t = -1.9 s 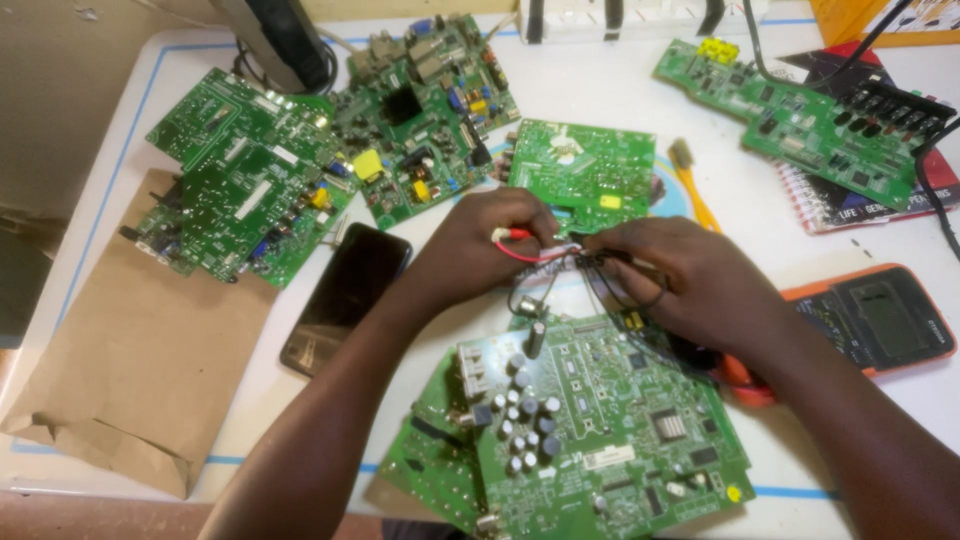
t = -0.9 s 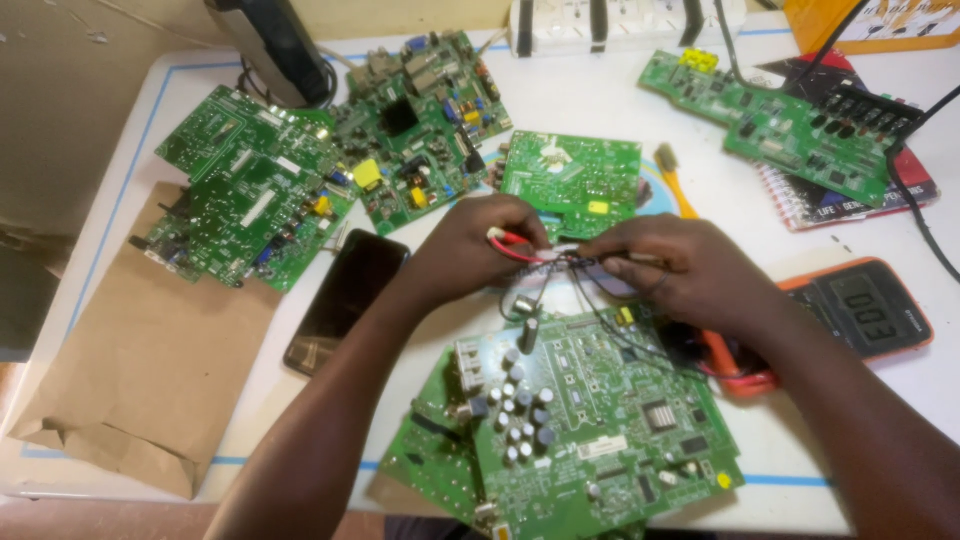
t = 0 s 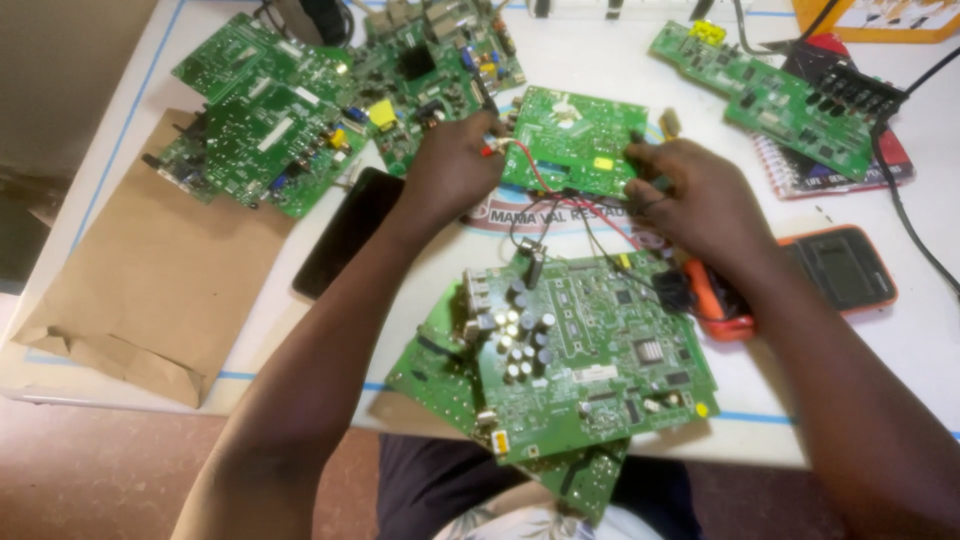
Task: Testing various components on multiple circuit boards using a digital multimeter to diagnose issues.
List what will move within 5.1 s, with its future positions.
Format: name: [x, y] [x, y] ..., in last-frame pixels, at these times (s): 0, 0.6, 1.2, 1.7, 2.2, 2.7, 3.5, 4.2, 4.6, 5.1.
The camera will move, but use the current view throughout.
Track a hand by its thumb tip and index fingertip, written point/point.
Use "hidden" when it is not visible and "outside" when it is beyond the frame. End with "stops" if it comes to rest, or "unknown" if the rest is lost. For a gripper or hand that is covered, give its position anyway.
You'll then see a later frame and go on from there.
small green circuit board with yellow transformer: [576, 143] [572, 160] [566, 123] [569, 145] [569, 153] [572, 156] [572, 161] [590, 148] [604, 127] [578, 174]
red multimeter probe: [489, 150] [491, 171] [528, 162] [538, 158] [542, 154] [520, 153] [492, 172] [505, 154] [496, 137] [503, 154]
black multimeter probe: [648, 162] [648, 163] [629, 205] [651, 176] [660, 168] [627, 179] [666, 149] [677, 141] [696, 115] [651, 163]
left hand: [504, 171]/[511, 149] [517, 168]/[513, 189] [554, 170]/[574, 165] [550, 166]/[547, 169] [551, 165]/[563, 158] [543, 182]/[534, 173] [502, 179]/[482, 182] [516, 173]/[501, 180] [511, 150]/[522, 117] [509, 164]/[512, 180]
right hand: [627, 189]/[634, 156] [646, 191]/[633, 153] [613, 218]/[594, 216] [636, 173]/[615, 179] [655, 149]/[638, 187] [624, 180]/[609, 179] [651, 172]/[644, 136] [661, 176]/[663, 131] [667, 159]/[683, 136] [638, 173]/[623, 159]

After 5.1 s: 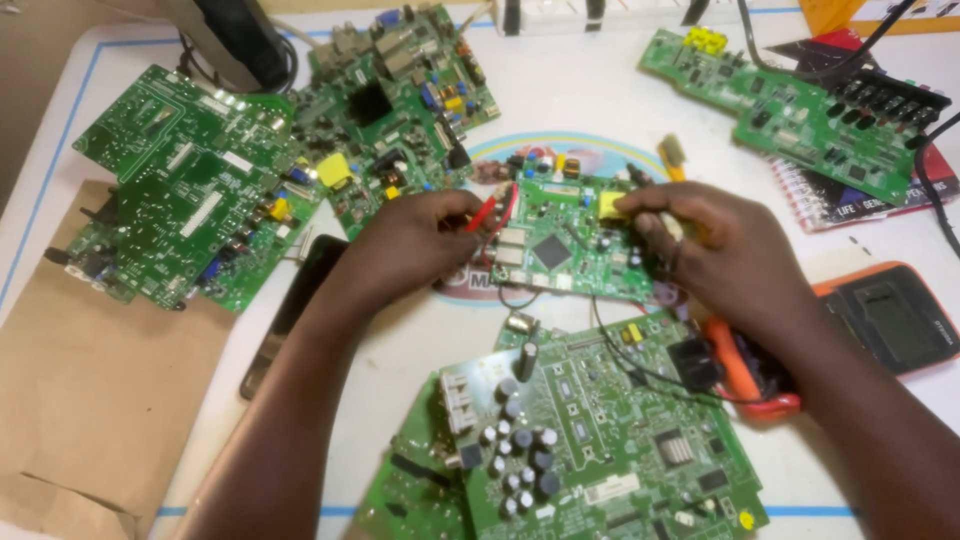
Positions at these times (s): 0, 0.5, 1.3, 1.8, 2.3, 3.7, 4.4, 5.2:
small green circuit board with yellow transformer: [573, 231] [578, 233] [545, 184] stops
red multimeter probe: [482, 216] [484, 286] [464, 225] [488, 209] [553, 243] [547, 242] stops
black multimeter probe: [660, 213] [677, 229] [706, 201] [645, 225] [653, 253] [664, 239] [660, 244] [659, 252]
left hand: [490, 229]/[495, 243] [481, 296]/[489, 310] [500, 254]/[516, 265] [512, 215]/[532, 219] [574, 258]/[586, 240] [575, 261]/[579, 246] stops
right hand: [645, 226]/[625, 207] [663, 245]/[644, 243] [763, 146]/[714, 188] [639, 225]/[614, 225] [632, 255]/[616, 244] [639, 240]/[626, 234] [637, 248]/[622, 241] [631, 256]/[621, 251]

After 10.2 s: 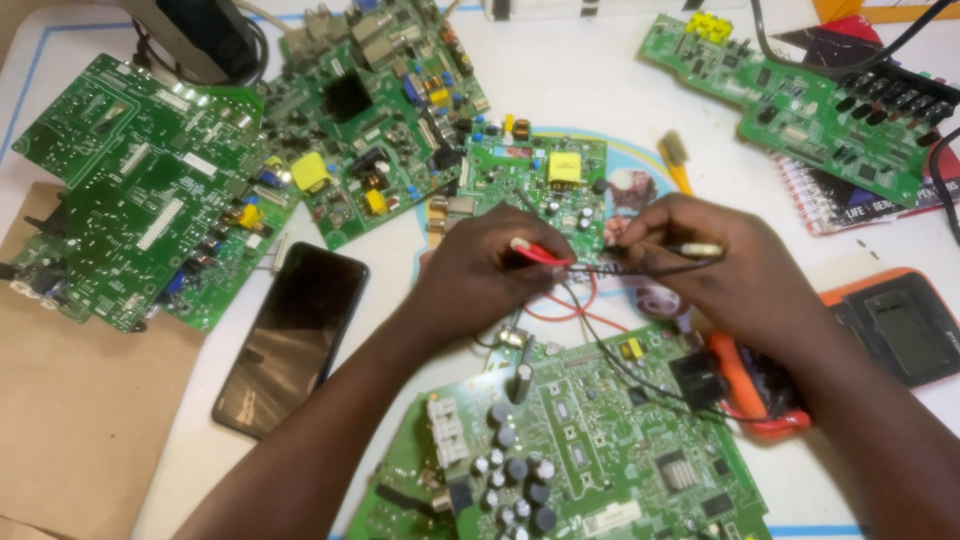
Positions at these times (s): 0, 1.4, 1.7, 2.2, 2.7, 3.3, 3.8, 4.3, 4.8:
right hand: [638, 254]/[628, 247] [625, 265]/[627, 263] [624, 264]/[626, 265] [627, 265]/[626, 266] [628, 264]/[624, 268] [625, 268]/[621, 269] [628, 280]/[626, 266] [629, 277]/[626, 268] [632, 268]/[625, 266]

